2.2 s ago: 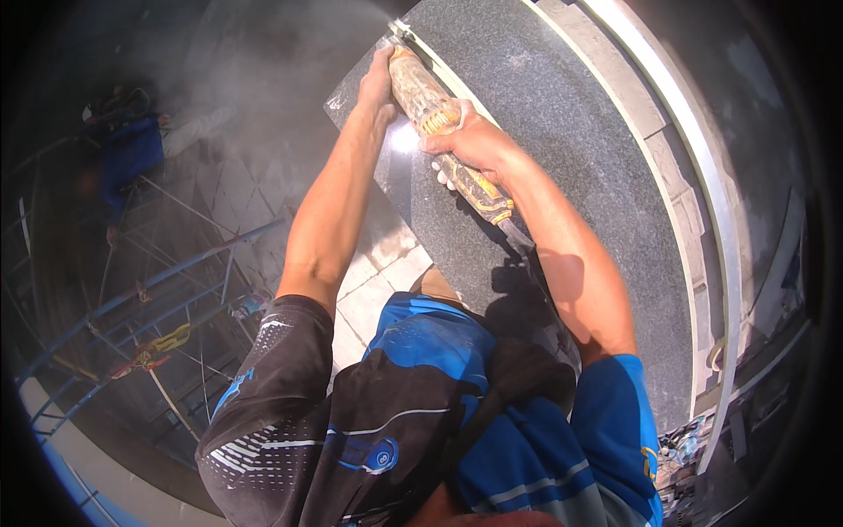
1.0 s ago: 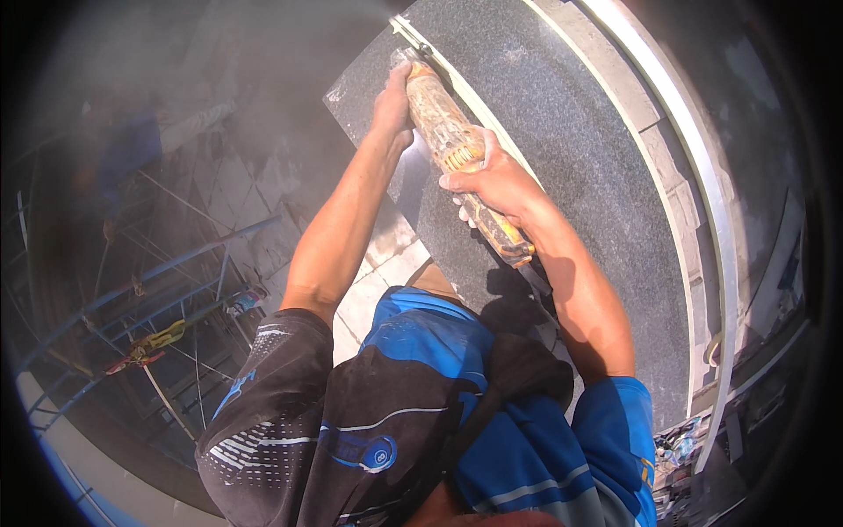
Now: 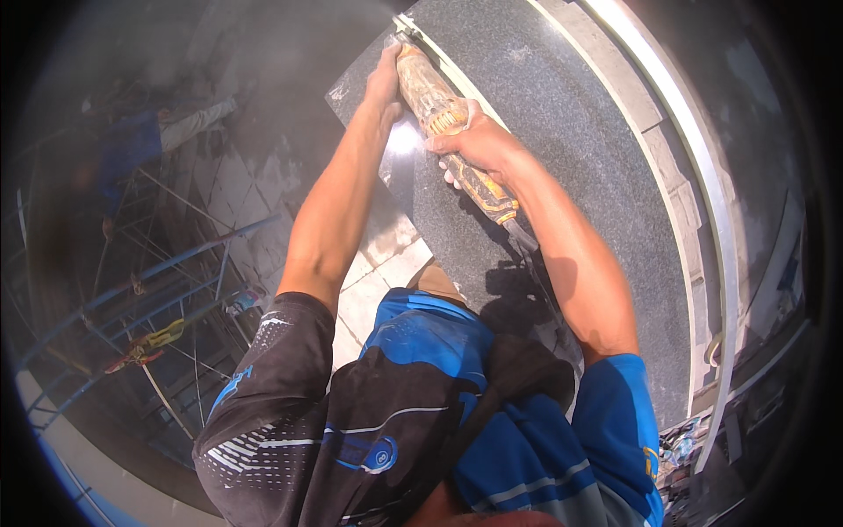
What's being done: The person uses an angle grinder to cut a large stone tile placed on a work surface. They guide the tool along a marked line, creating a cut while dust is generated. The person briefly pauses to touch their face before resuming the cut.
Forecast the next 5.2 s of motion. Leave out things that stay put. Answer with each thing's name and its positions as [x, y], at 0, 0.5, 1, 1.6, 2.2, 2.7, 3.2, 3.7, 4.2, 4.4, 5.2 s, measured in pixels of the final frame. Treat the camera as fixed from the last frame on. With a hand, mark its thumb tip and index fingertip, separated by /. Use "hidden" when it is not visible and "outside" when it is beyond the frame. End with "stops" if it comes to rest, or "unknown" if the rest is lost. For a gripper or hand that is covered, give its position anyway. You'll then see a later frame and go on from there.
dusty yellow angle grinder: [445, 124] [459, 148] [464, 155] [470, 166] [447, 135] [456, 143] [469, 164] [474, 171] [480, 180] [480, 181] [448, 131]
left hand: [398, 44]/[416, 56] [403, 61]/[425, 72] [409, 65]/[429, 78] [413, 72]/[433, 85] [398, 51]/[418, 63] [405, 58]/[425, 69] [414, 70]/[434, 82] [417, 76]/[438, 88] [422, 82]/[443, 94] [421, 81]/[442, 93] [401, 50]/[420, 64]
right hand: [426, 145]/[455, 104] [441, 177]/[463, 134] [448, 185]/[469, 138] [455, 196]/[474, 149] [431, 156]/[459, 114] [440, 172]/[462, 130] [454, 191]/[474, 145] [459, 200]/[480, 152] [465, 210]/[484, 162] [464, 208]/[482, 160] [432, 152]/[456, 116]

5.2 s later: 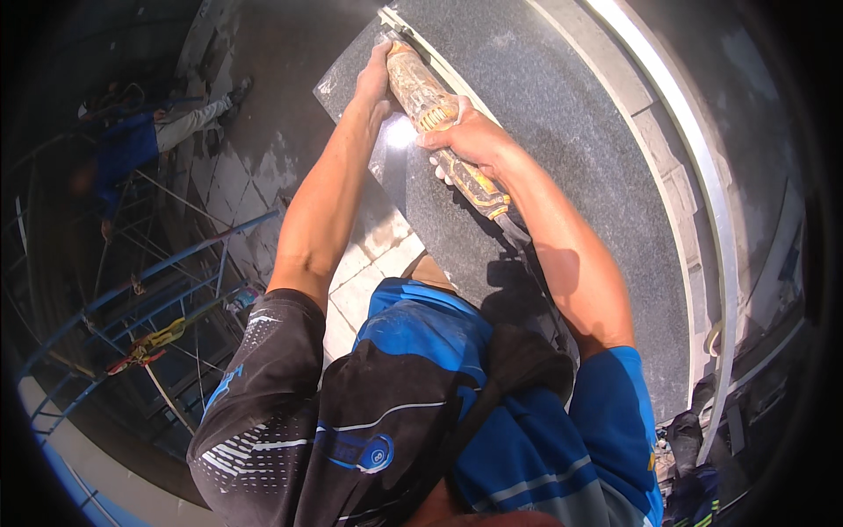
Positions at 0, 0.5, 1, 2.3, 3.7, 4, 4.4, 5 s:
dusty yellow angle grinder: [436, 120] [453, 149] [465, 165] [452, 139] [469, 169] [473, 174] [476, 179] [451, 141]
left hand: [387, 42]/[408, 55] [399, 61]/[421, 73] [410, 72]/[432, 83] [398, 56]/[419, 67] [410, 75]/[434, 87] [412, 78]/[435, 89] [414, 81]/[437, 92] [396, 55]/[416, 66]
right hand: [418, 141]/[442, 105] [436, 178]/[457, 137] [448, 196]/[469, 147] [433, 168]/[456, 128] [455, 199]/[475, 153] [458, 204]/[479, 157] [460, 208]/[479, 160] [434, 165]/[455, 123]

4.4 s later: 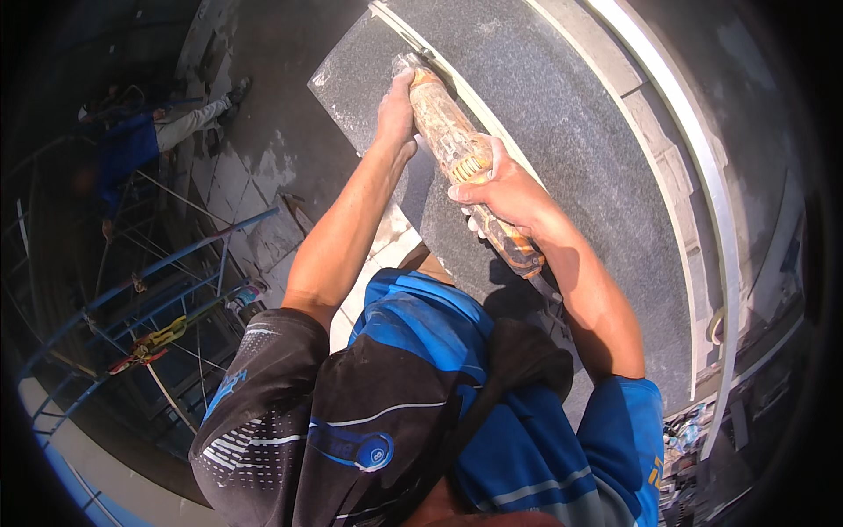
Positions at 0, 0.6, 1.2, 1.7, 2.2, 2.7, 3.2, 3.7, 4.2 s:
dusty yellow angle grinder: [468, 165] [442, 128] [450, 140] [462, 159] [466, 164] [447, 135] [456, 145] [465, 161] [469, 169]
left hand: [405, 70]/[428, 81] [387, 46]/[408, 57] [395, 56]/[416, 66] [405, 66]/[427, 77] [407, 69]/[429, 80] [392, 51]/[412, 62] [399, 59]/[421, 70] [406, 69]/[429, 80] [409, 74]/[433, 86]
right hand: [451, 191]/[470, 145] [424, 150]/[446, 110] [432, 166]/[457, 125] [445, 187]/[469, 141] [449, 191]/[469, 147] [426, 159]/[454, 117] [436, 174]/[461, 132] [448, 191]/[476, 140] [452, 197]/[477, 145]

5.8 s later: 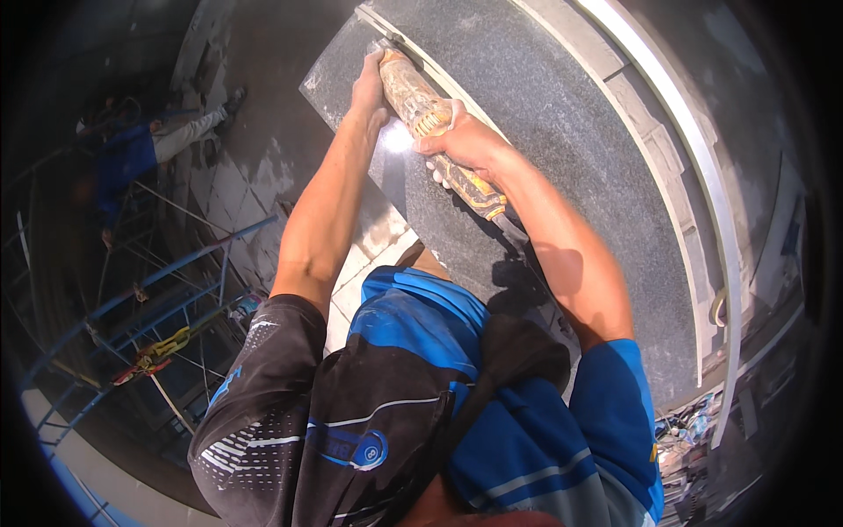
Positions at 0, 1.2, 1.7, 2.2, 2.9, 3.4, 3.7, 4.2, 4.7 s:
dusty yellow angle grinder: [433, 125] [465, 168] [450, 144] [434, 120] [458, 158] [444, 136] [441, 129] [459, 155] [463, 161]
left hand: [378, 51]/[402, 60] [403, 76]/[426, 85] [390, 62]/[413, 72] [381, 48]/[404, 56] [396, 71]/[420, 80] [387, 58]/[410, 67] [385, 55]/[410, 65] [398, 70]/[423, 79] [401, 72]/[425, 81]
right hand: [415, 146]/[434, 114] [451, 195]/[466, 151] [433, 171]/[454, 128] [416, 144]/[440, 110] [438, 181]/[464, 134] [425, 159]/[450, 123] [422, 155]/[447, 118] [440, 181]/[463, 134] [445, 185]/[468, 136]

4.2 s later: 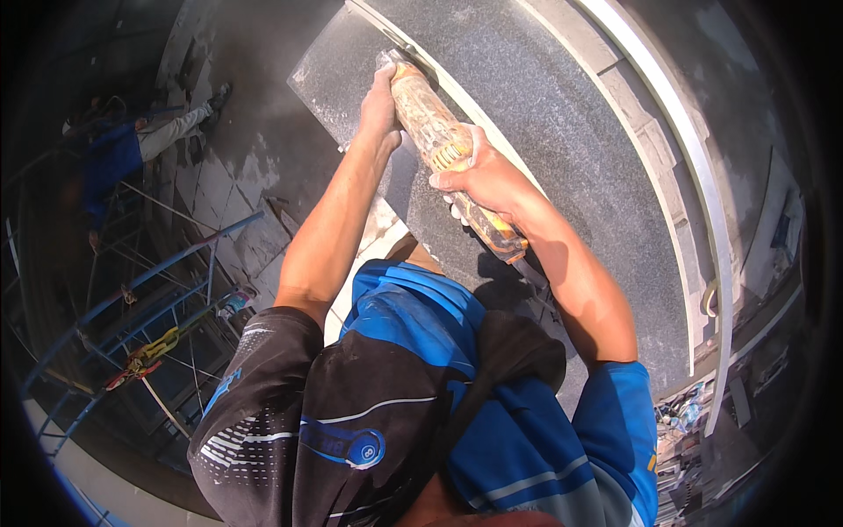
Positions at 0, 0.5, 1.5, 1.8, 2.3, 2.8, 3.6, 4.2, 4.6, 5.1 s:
dusty yellow angle grinder: [450, 153] [455, 158] [453, 154] [457, 160] [462, 162] [439, 137] [460, 165] [464, 174] [448, 147] [457, 162]
right hand: [433, 179]/[455, 132] [438, 183]/[460, 133] [437, 180]/[463, 133] [442, 187]/[462, 141] [445, 191]/[462, 144] [423, 162]/[451, 119] [443, 191]/[464, 144] [447, 196]/[468, 147] [431, 173]/[452, 132] [441, 188]/[463, 141]

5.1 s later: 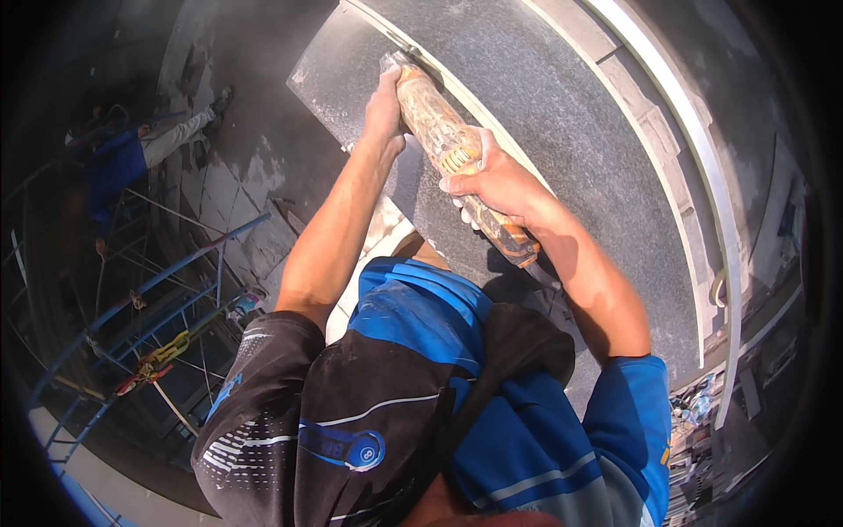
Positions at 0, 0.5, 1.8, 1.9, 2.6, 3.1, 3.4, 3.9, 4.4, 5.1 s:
dusty yellow angle grinder: [458, 157] [470, 173] [472, 176] [474, 177] [479, 183] [456, 149] [464, 161] [481, 184] [488, 194] [457, 150]
left hand: [393, 68]/[417, 79] [401, 76]/[425, 88] [402, 78]/[426, 91] [404, 79]/[428, 92] [411, 84]/[433, 96] [395, 65]/[416, 77] [400, 70]/[423, 81] [413, 86]/[435, 98] [416, 90]/[437, 101] [394, 65]/[416, 77]
right hand: [442, 183]/[463, 135] [455, 200]/[472, 148] [456, 204]/[470, 157] [457, 206]/[471, 159] [463, 212]/[477, 161] [440, 175]/[461, 132] [449, 189]/[468, 146] [463, 214]/[480, 162] [474, 224]/[487, 170] [439, 179]/[459, 142]

